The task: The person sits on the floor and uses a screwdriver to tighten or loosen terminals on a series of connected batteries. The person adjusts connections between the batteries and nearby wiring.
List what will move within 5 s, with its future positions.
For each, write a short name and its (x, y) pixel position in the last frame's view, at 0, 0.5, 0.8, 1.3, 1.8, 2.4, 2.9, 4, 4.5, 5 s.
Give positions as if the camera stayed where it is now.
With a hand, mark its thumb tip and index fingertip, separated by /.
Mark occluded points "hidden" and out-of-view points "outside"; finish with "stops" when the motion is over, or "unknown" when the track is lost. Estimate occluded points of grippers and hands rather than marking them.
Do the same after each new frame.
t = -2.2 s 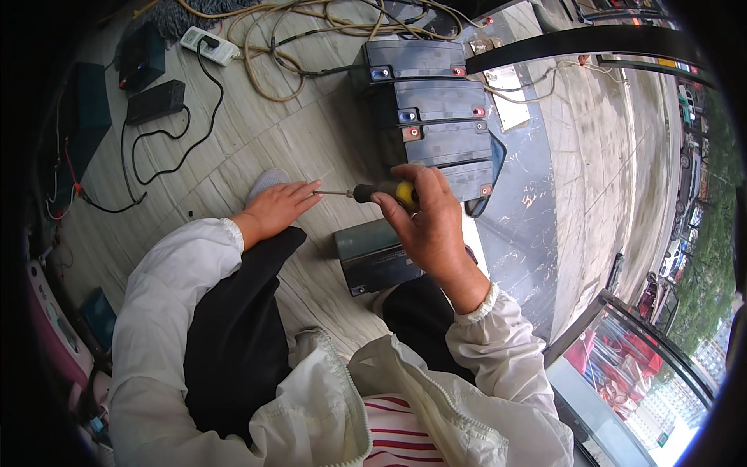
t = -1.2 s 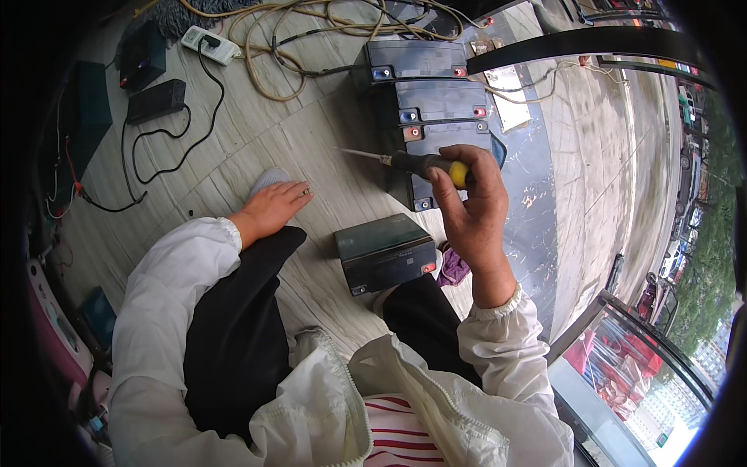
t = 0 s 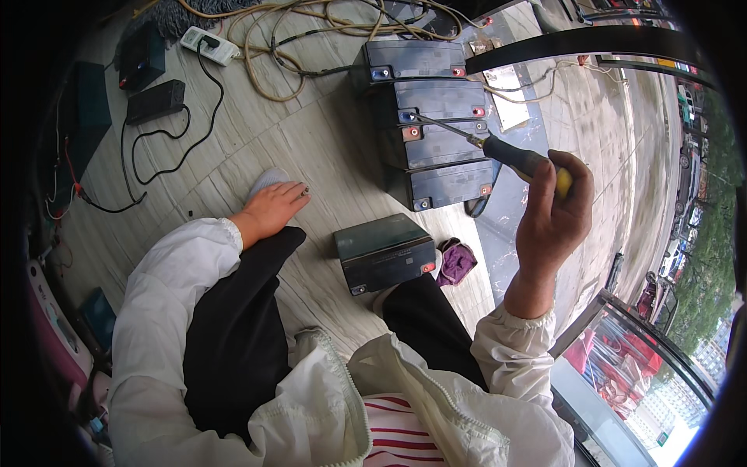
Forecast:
black and yellow screwdriver: (498, 149) (498, 150) (497, 147) (489, 122) (492, 122) (486, 116) (483, 112) stops
right hand: (540, 163)/(552, 159) (542, 163)/(553, 160) (534, 158)/(550, 152) (513, 125)/(544, 98) (527, 131)/(558, 101) (545, 135)/(567, 101) (542, 133)/(566, 99) (553, 132)/(568, 100) (549, 130)/(568, 94) (557, 134)/(568, 96)

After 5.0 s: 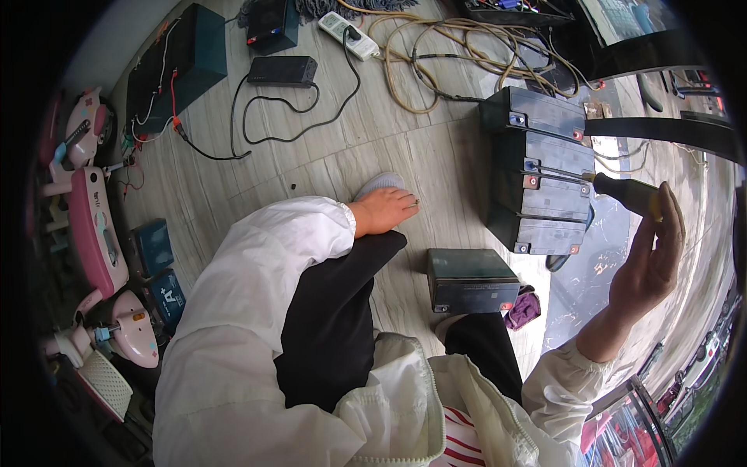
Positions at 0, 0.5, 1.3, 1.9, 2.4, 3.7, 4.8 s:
right hand: (651, 219)/(666, 191) (656, 219)/(671, 197) (645, 217)/(667, 192) (644, 214)/(658, 188) (644, 214)/(664, 186) (648, 216)/(669, 187) (635, 216)/(656, 192)

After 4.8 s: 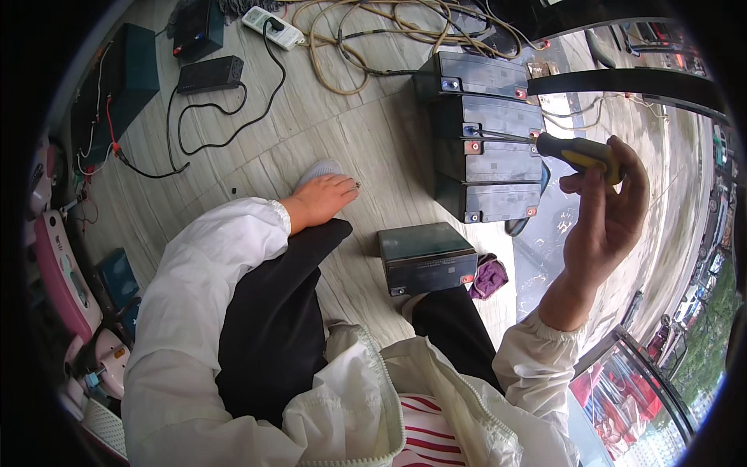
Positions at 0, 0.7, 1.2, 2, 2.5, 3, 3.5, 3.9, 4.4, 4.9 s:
right hand: (593, 170)/(615, 142) (593, 171)/(618, 140) (593, 170)/(616, 143) (596, 170)/(626, 143) (601, 175)/(629, 148) (599, 175)/(632, 153) (594, 171)/(619, 145) (591, 167)/(620, 141) (596, 167)/(621, 138) (605, 172)/(621, 145)

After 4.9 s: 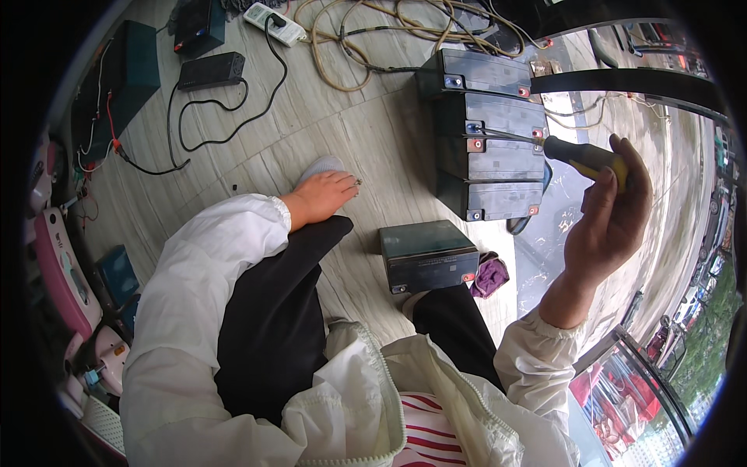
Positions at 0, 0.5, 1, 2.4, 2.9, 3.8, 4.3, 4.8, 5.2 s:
right hand: (608, 171)/(625, 145) (608, 178)/(632, 143) (600, 181)/(626, 141) (586, 175)/(608, 147) (592, 169)/(608, 159) (589, 171)/(604, 165) (594, 172)/(608, 167) stops

